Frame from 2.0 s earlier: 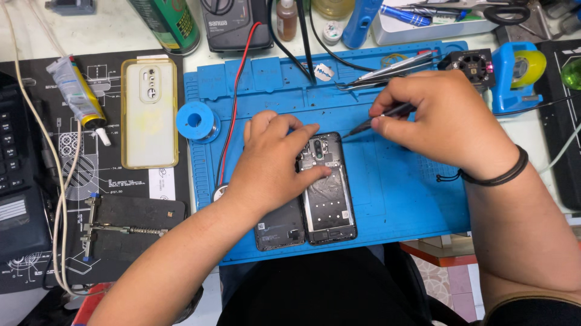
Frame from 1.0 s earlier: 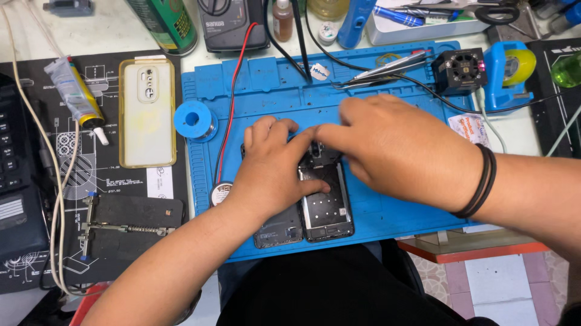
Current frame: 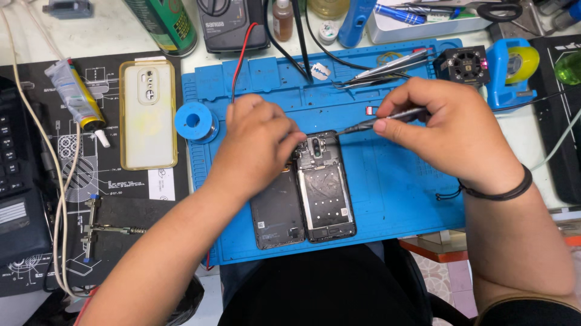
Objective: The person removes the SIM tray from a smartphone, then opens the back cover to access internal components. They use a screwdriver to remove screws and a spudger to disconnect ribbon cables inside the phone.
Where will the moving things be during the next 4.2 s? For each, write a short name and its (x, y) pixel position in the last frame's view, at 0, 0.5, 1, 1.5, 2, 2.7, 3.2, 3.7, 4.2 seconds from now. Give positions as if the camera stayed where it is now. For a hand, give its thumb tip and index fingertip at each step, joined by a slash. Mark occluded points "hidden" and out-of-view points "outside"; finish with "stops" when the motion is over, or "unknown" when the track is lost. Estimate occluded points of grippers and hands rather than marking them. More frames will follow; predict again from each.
slim dark precision screwdriver: (381, 121) (373, 116) (362, 114) (357, 112) (352, 111) (376, 106) (355, 154) (354, 151) (342, 139)
left hand: (301, 142)/(293, 136) (300, 136)/(290, 116) (321, 173)/(308, 128) (325, 178)/(312, 132) (325, 155)/(315, 127) (278, 118)/(275, 113) (311, 206)/(301, 109) (322, 205)/(315, 107) (324, 204)/(312, 105)
right hand: (379, 129)/(382, 117) (362, 119)/(370, 109) (354, 115)/(357, 110) (349, 114)/(352, 107) (353, 120)/(345, 112) (378, 113)/(382, 99) (357, 163)/(361, 151) (350, 162)/(353, 151) (339, 145)/(345, 138)

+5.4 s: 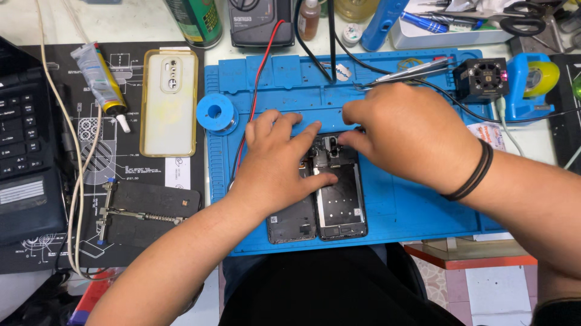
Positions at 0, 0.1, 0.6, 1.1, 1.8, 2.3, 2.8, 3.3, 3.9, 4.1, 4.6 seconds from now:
slim dark precision screwdriver: (354, 131) (361, 131) (377, 112) (368, 121) (328, 126) (340, 117) (366, 117) (360, 118) (326, 125) (316, 127) (318, 124)
left hand: (331, 184)/(316, 127) (330, 174)/(318, 129) (299, 129)/(295, 123) (331, 190)/(317, 95) (331, 191)/(310, 98) (333, 191)/(299, 93) (327, 160)/(313, 119) (328, 184)/(305, 95) (325, 184)/(311, 121) (328, 183)/(303, 101) (329, 182)/(293, 93)
right hand: (349, 142)/(358, 127) (358, 141)/(350, 130) (376, 116)/(382, 101) (357, 128)/(364, 114) (337, 124)/(310, 112) (339, 128)/(316, 93) (359, 128)/(362, 115) (345, 129)/(355, 117) (322, 128)/(320, 119) (320, 124)/(319, 111) (317, 125)/(301, 107)

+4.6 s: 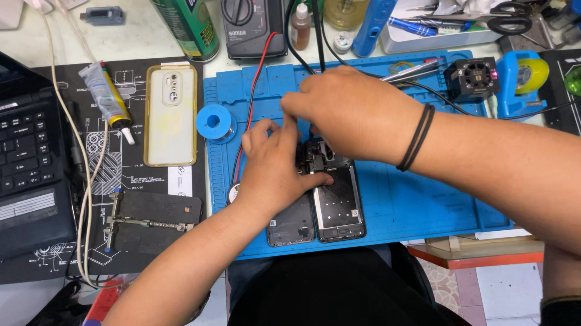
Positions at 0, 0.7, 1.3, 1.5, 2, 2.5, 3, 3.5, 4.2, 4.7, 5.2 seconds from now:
slim dark precision screwdriver: (314, 129) (321, 129) (364, 114) (360, 130) (340, 133) (343, 129) (346, 124) (371, 133) hidden hidden (330, 156)
left hand: (329, 186)/(290, 101) (331, 181)/(301, 115) (291, 127)/(280, 126) (291, 128)/(286, 124) (324, 194)/(308, 105) (324, 193)/(302, 111) (317, 165)/(309, 136) (289, 124)/(292, 112) (317, 198)/(306, 121) (319, 199)/(305, 121) (313, 188)/(309, 156)
right hand: (313, 131)/(297, 114) (326, 135)/(324, 123) (358, 124)/(361, 109) (346, 143)/(352, 132) (332, 144)/(339, 133) (309, 155)/(310, 127) (338, 137)/(339, 125) (352, 145)/(360, 134) (310, 167)/(307, 161) (330, 167)/(302, 145) (341, 163)/(328, 152)

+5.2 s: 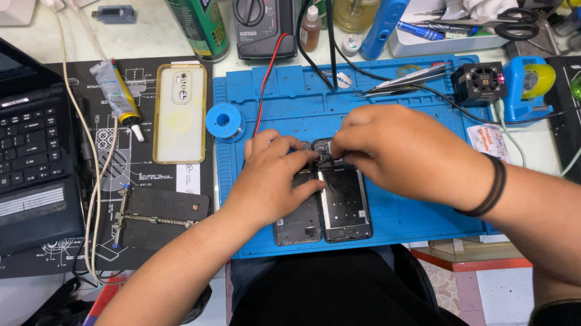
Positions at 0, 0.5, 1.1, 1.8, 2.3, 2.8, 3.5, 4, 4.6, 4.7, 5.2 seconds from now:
slim dark precision screwdriver: (338, 157) (397, 140) (382, 132) (371, 128) (363, 125) (380, 122) (384, 135) (373, 135) (361, 135) (364, 134) (386, 127)
left hand: (319, 189)/(315, 157) (294, 143)/(288, 138) (328, 190)/(317, 133) (331, 193)/(319, 132) (326, 186)/(318, 139) (331, 179)/(323, 134) (294, 137)/(288, 132) (301, 143)/(296, 125) (321, 168)/(315, 141) (323, 171)/(317, 143) (331, 164)/(328, 147)
right hand: (349, 164)/(336, 153) (396, 147)/(394, 134) (374, 138)/(378, 130) (352, 139)/(363, 119) (355, 141)/(337, 110) (383, 133)/(376, 122) (376, 143)/(379, 134) (359, 144)/(362, 142) (352, 151)/(341, 120) (358, 148)/(335, 133) (382, 139)/(380, 123)

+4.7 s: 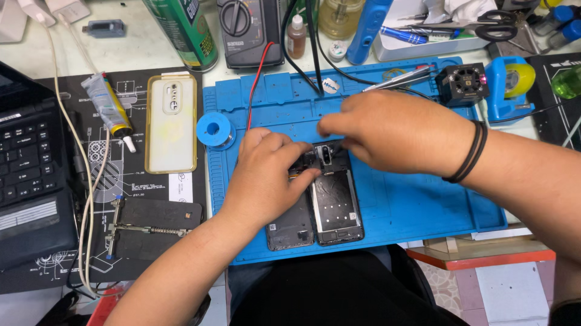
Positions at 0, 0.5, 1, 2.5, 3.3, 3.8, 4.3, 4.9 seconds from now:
slim dark precision screwdriver: (354, 138) (374, 130) (373, 128) hidden (350, 227) (370, 217) (384, 220) (389, 200)
left hand: (315, 176)/(308, 148) (322, 168)/(319, 152) (283, 138)/(280, 128) (325, 223)/(316, 166) (332, 257)/(327, 228) (332, 231)/(328, 218) (324, 245)/(326, 216) (286, 148)/(282, 143)
right hand: (348, 152)/(325, 138) (371, 142)/(368, 127) (361, 139)/(361, 127) (365, 253)/(371, 247) (378, 259)/(339, 238) (377, 234)/(372, 219) (387, 227)/(386, 218) (398, 205)/(401, 194)

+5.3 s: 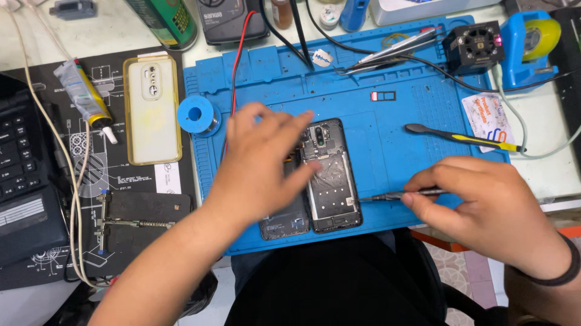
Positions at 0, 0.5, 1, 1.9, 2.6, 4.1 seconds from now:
slim dark precision screwdriver: (403, 195) (372, 221) (376, 216) (383, 207) (403, 203) (390, 212)
left hand: (311, 170)/(306, 119) (325, 230)/(367, 174) (332, 243)/(353, 168) (347, 226)/(343, 213) (285, 113)/(281, 102) (352, 233)/(354, 205)
right hand: (408, 205)/(414, 193) (386, 236)/(399, 229) (389, 235)/(372, 225) (401, 228)/(391, 209) (404, 216)/(403, 205) (401, 231)/(401, 215)

